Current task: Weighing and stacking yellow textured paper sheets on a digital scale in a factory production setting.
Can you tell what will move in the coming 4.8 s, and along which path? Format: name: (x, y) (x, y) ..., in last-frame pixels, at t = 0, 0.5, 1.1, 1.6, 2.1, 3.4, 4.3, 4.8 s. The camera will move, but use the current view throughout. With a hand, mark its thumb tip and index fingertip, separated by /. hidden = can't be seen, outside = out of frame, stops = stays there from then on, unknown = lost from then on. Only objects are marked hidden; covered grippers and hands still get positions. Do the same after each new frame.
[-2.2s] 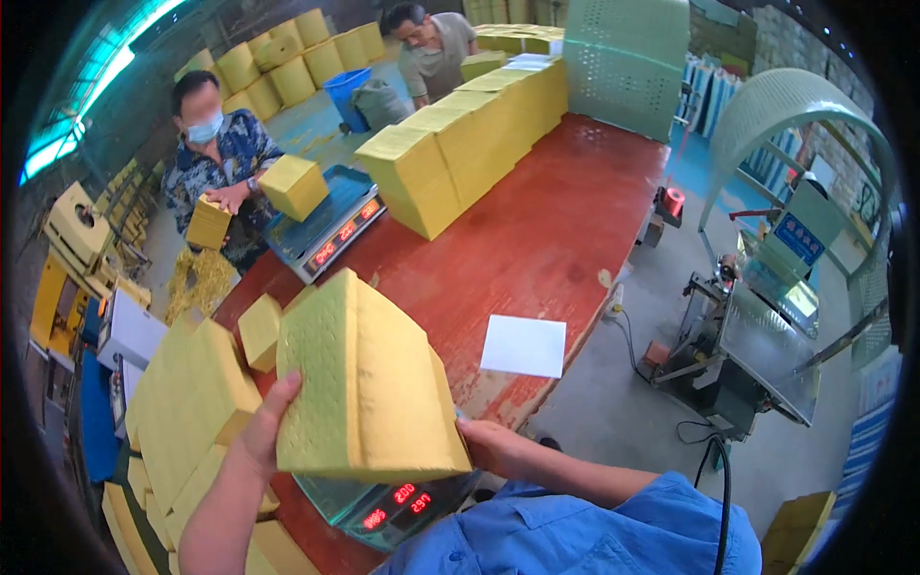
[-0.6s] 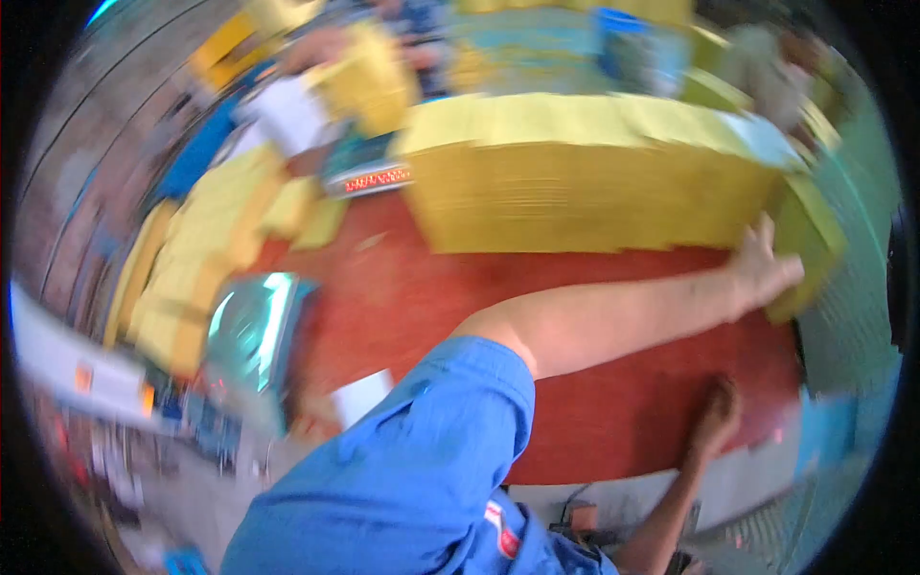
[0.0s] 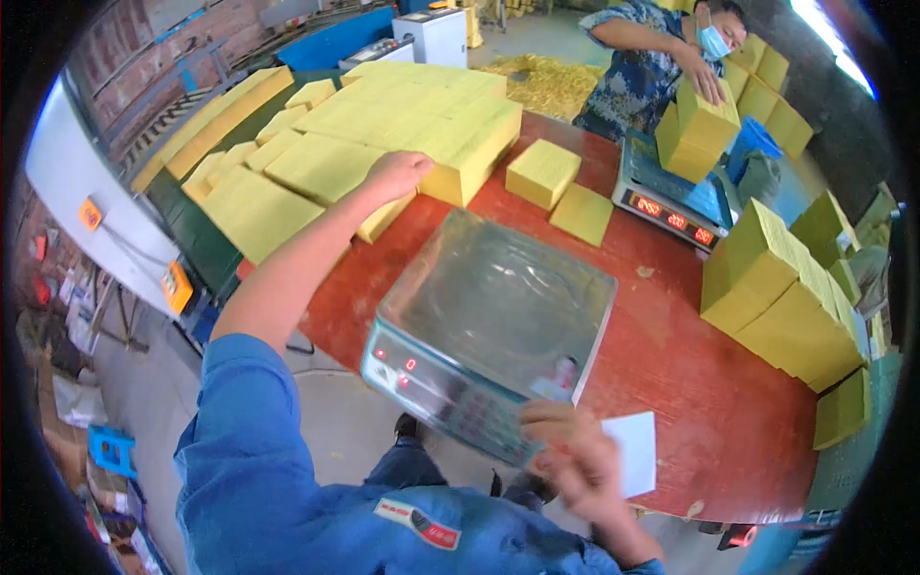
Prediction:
yellow paper block: (463, 162) (471, 168) (472, 186) (427, 248) (341, 353) (564, 345) (569, 330) (572, 322)
yellow paper block: (494, 125) (494, 125) (494, 125) (494, 125) (494, 125) (508, 139) (471, 202) (366, 336)
left hand: (433, 169)/(429, 162) (501, 158)/(491, 134) (500, 178)/(497, 148) (453, 254)/(455, 210) (330, 384)/(338, 315) (516, 112)/(516, 97) (497, 174)/(492, 162) (385, 331)/(400, 286)
right hand: (542, 453)/(535, 431) (322, 328)/(345, 285) (400, 315)/(412, 317) (385, 349)/(399, 350) (367, 403)/(359, 378) (577, 381)/(585, 344) (576, 376)/(579, 324) (387, 407)/(392, 353)

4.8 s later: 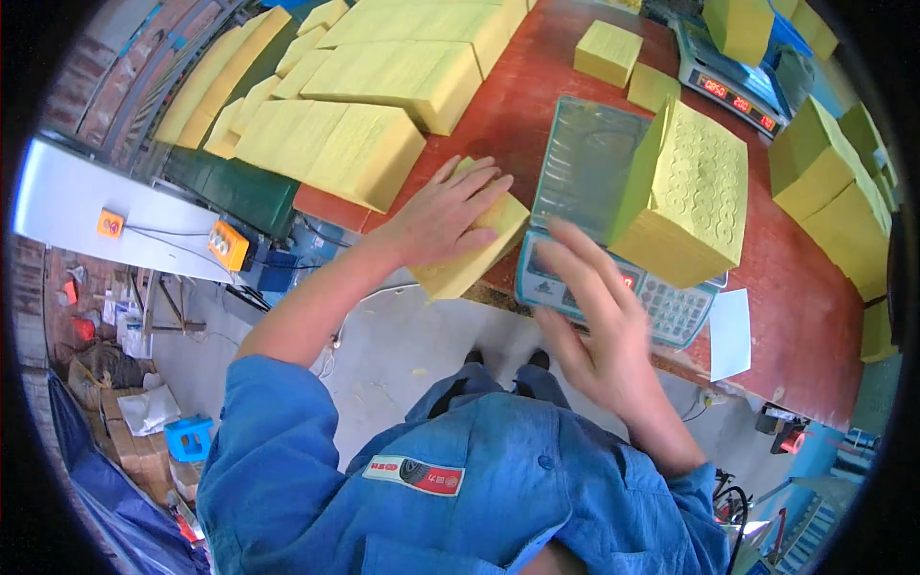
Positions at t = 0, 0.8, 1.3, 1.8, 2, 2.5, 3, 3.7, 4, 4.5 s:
yellow paper block: (683, 194) (683, 194) (683, 194) (683, 194) (683, 194) (683, 194) (683, 194) (653, 206) (646, 200) (646, 200)
yellow paper block: (467, 237) (443, 239) (405, 274) (492, 274) (702, 171) (719, 133) (722, 150) (703, 116) (705, 127) (705, 127)
left hand: (495, 226)/(502, 175) (415, 278)/(450, 266) (390, 281)/(406, 261) (381, 221)/(456, 211) (654, 83)/(660, 74) (708, 60)/(703, 82) (709, 73)/(696, 92) (623, 103)/(639, 102) (416, 185)/(462, 162) (478, 256)/(500, 244)
right hand: (550, 305)/(555, 240) (442, 209)/(472, 203) (436, 267)/(468, 265) (594, 312)/(581, 264) (767, 201)/(723, 170) (764, 160)/(736, 158) (763, 192)/(741, 180) (742, 159)/(708, 145) (753, 328)/(736, 301) (704, 362)/(689, 345)

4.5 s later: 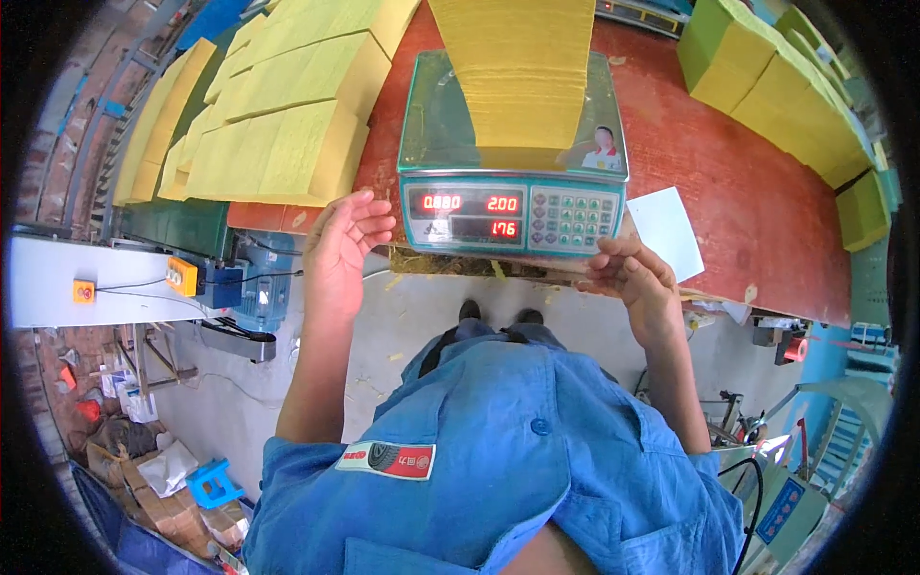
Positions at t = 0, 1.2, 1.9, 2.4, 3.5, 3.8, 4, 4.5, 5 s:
thin bunch of yellow sheets: hidden outside outside (405, 32) outside outside outside outside hidden
left hand: (343, 206)/(368, 193) (486, 18)/(485, 9) (484, 12)/(481, 14) (376, 37)/(380, 32) outside outside outside outside (285, 83)/(309, 88)
right hand: (627, 260)/(605, 246) (633, 239)/(607, 207) (595, 247)/(579, 230) (476, 150)/(441, 156) outside outside outside outside (687, 155)/(670, 138)

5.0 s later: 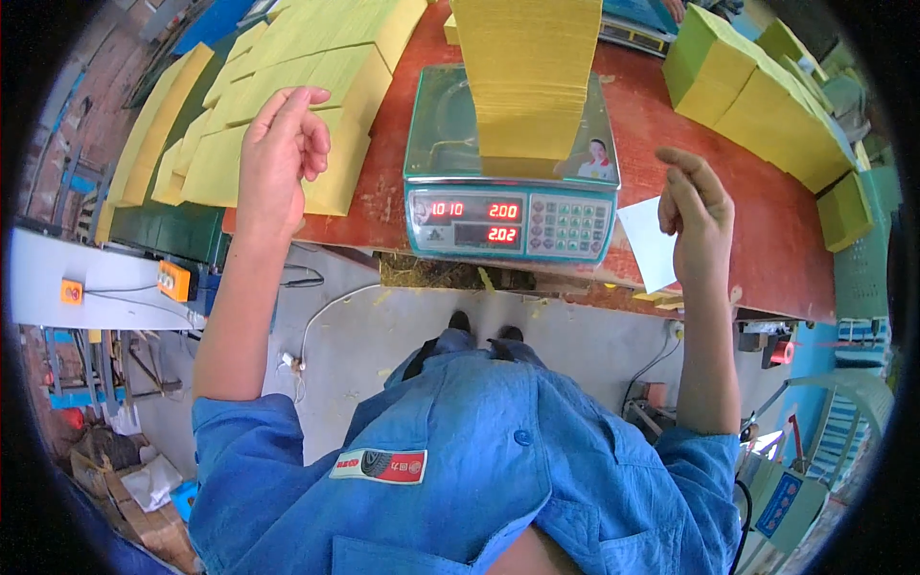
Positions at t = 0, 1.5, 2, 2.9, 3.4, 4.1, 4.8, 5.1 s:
yellow paper block: (526, 129) (565, 172) (678, 231) (809, 229) (821, 213) stops
yellow paper block: (526, 46) (581, 74) (701, 162) (836, 192) stops
yellow paper block: (331, 170) (331, 170) (331, 170) (331, 170) (331, 170) (342, 175) (457, 171) (543, 125)
left hand: (306, 92)/(328, 100) (571, 10)/(576, 49) (745, 116)/(728, 146) (843, 183)/(824, 179) (827, 203)/(813, 169) (345, 161)/(324, 133) (420, 157)/(438, 132) (480, 115)/(504, 122)
right hand: (675, 172)/(659, 157) (635, 186)/(630, 182) (718, 215)/(695, 207) (797, 265)/(800, 256) (813, 226)/(808, 216) (398, 315)/(387, 304) (477, 193)/(478, 144) (542, 99)/(541, 67)

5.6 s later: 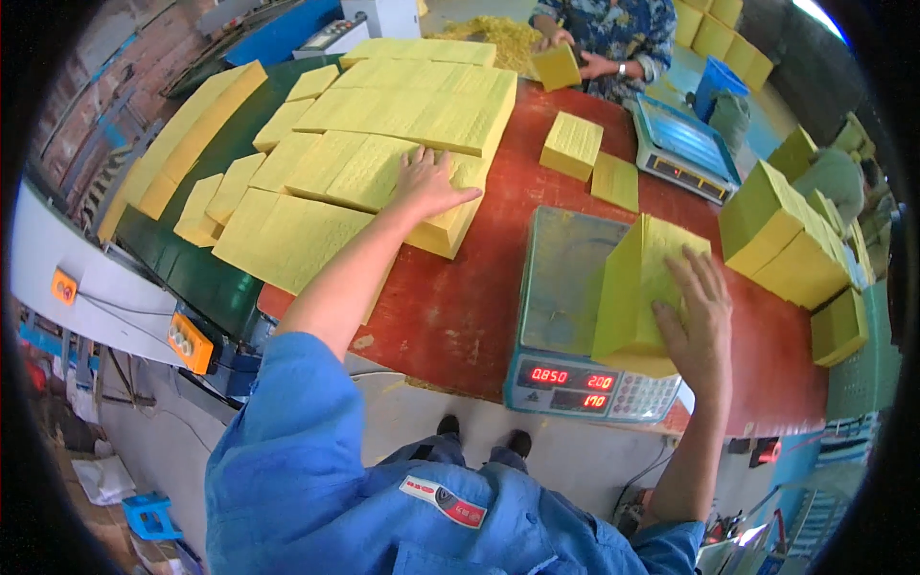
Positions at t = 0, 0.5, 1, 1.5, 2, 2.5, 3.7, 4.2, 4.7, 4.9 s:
yellow paper block: (650, 295) (655, 288) (655, 288) (655, 288) (655, 288) (655, 288) (655, 288) (655, 288) (615, 278) (611, 277)
yellow paper block: (443, 204) (431, 288) (461, 292) (442, 361) (423, 385) (489, 417) (702, 257) (687, 243) (669, 195) (663, 240)
left hand: (473, 192)/(443, 150) (489, 308)/(486, 243) (378, 296)/(384, 274) (369, 406)/(402, 382) (378, 417)/(379, 382) (432, 350)/(451, 285) (702, 204)/(680, 197) (644, 196)/(637, 194) (627, 190)/(636, 195) (560, 233)/(556, 221)
right hand: (666, 307)/(676, 262) (451, 238)/(455, 207) (416, 257)/(439, 262) (388, 331)/(419, 336) (379, 354)/(392, 337) (573, 376)/(494, 365) (738, 256)/(703, 249) (732, 275)/(701, 255) (703, 221)/(661, 216) (727, 295)/(700, 266)

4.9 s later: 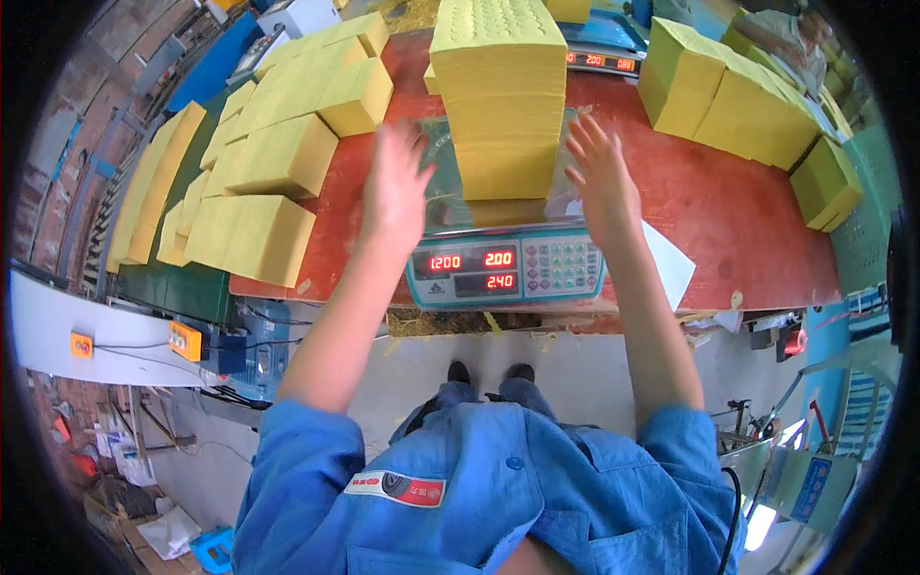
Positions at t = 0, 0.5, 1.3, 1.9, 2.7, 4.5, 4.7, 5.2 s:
thin bunch of yellow sheets: hidden hidden hidden (450, 53) (461, 58) outside (491, 16) (496, 19)
left hand: (376, 128)/(408, 127) (372, 286)/(410, 272) (350, 211)/(384, 205) (454, 72)/(455, 69) (464, 79)/(461, 78) outside/(412, 13) (436, 10)/(430, 28) (447, 9)/(434, 33)
right hand: (612, 134)/(583, 119) (646, 297)/(604, 274) (632, 279)/(598, 263) (622, 266)/(581, 243) (597, 267)/(569, 247) outside (526, 9)/outside (532, 16)/outside

